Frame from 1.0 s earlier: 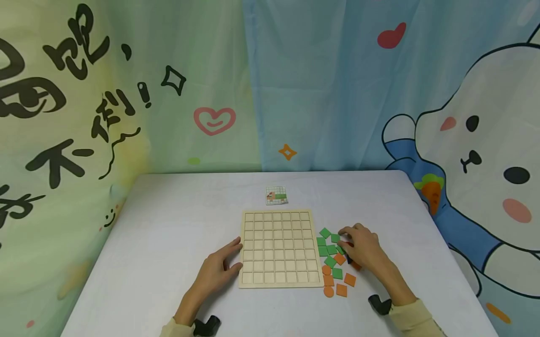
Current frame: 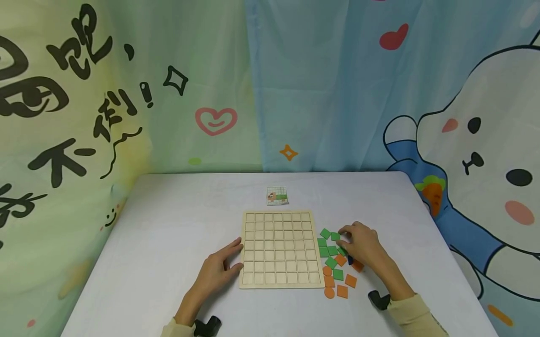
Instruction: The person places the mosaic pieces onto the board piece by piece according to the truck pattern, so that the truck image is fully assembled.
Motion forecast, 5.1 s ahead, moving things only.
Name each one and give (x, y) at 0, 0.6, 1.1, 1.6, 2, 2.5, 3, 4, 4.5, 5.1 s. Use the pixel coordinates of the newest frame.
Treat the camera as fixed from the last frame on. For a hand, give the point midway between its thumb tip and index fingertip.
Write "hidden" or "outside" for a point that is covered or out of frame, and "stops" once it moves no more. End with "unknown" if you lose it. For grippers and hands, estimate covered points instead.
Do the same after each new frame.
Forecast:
green square tile: (335, 236) (336, 234) (331, 238) (325, 240) (321, 240) (314, 243) (310, 244) stops
right hand: (342, 237) (342, 235) (338, 239) (332, 240) (328, 241) (320, 242) (318, 243) (317, 244) (321, 243) (329, 238)

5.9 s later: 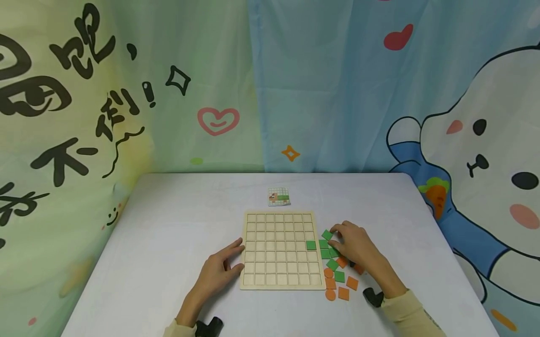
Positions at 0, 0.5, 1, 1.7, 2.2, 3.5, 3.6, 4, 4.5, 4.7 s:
green square tile: (327, 235) (327, 234) (327, 233) (328, 233) (329, 234) (317, 250) (316, 252) (313, 255) stops
right hand: (334, 237) (336, 235) (336, 234) (337, 234) (338, 236) (325, 249) (324, 251) (322, 254) stops

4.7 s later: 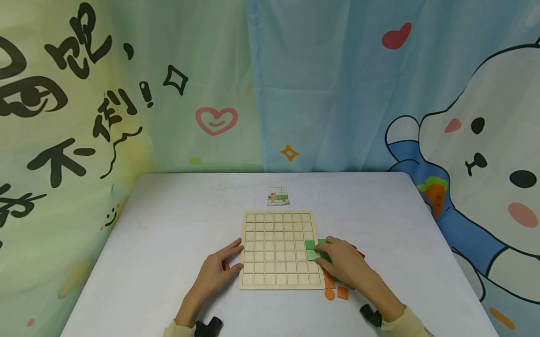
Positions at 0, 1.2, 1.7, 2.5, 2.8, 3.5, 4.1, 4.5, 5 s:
green square tile: (333, 251) (333, 251) (333, 251) (335, 245) (335, 245) (335, 245) (330, 242) (324, 241) (314, 243)
right hand: (320, 255) (334, 248) (338, 249) (339, 245) (339, 245) (341, 245) (337, 244) (331, 242) (321, 243)

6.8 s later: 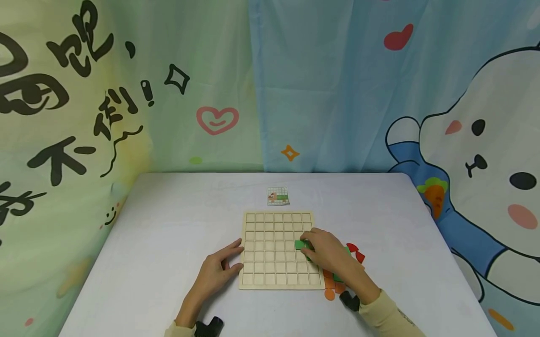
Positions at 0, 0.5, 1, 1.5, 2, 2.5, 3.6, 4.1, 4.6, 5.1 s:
green square tile: (323, 241) (323, 241) (323, 241) (323, 241) (323, 241) (322, 241) (324, 241) (322, 243) (315, 250) (307, 253)
right hand: (307, 244) (308, 244) (318, 243) (331, 242) (330, 240) (330, 240) (332, 241) (330, 243) (322, 249) (315, 253)

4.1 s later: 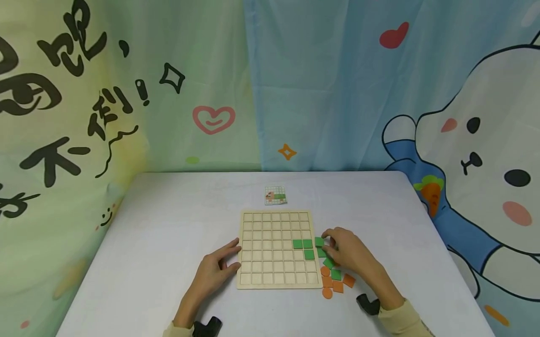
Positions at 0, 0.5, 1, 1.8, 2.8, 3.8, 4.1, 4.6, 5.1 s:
green square tile: (319, 242) (313, 249) (305, 252) (300, 254) stops
right hand: (327, 241) (319, 248) (312, 252) (308, 252) (306, 253) (337, 249) (344, 249) (349, 248) (350, 249)

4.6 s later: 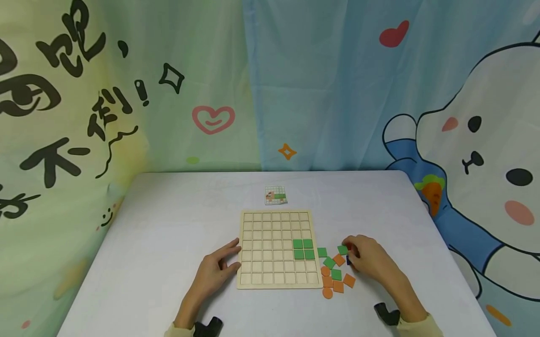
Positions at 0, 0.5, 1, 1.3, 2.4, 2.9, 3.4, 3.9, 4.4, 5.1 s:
green square tile: (343, 250) (342, 249) (342, 249) (343, 249) (324, 249) (312, 250) (302, 253) (294, 254) (291, 255) (289, 254)
right hand: (350, 248) (351, 249) (350, 249) (350, 249) (331, 249) (320, 250) (311, 253) (303, 254) (300, 253) (297, 253)

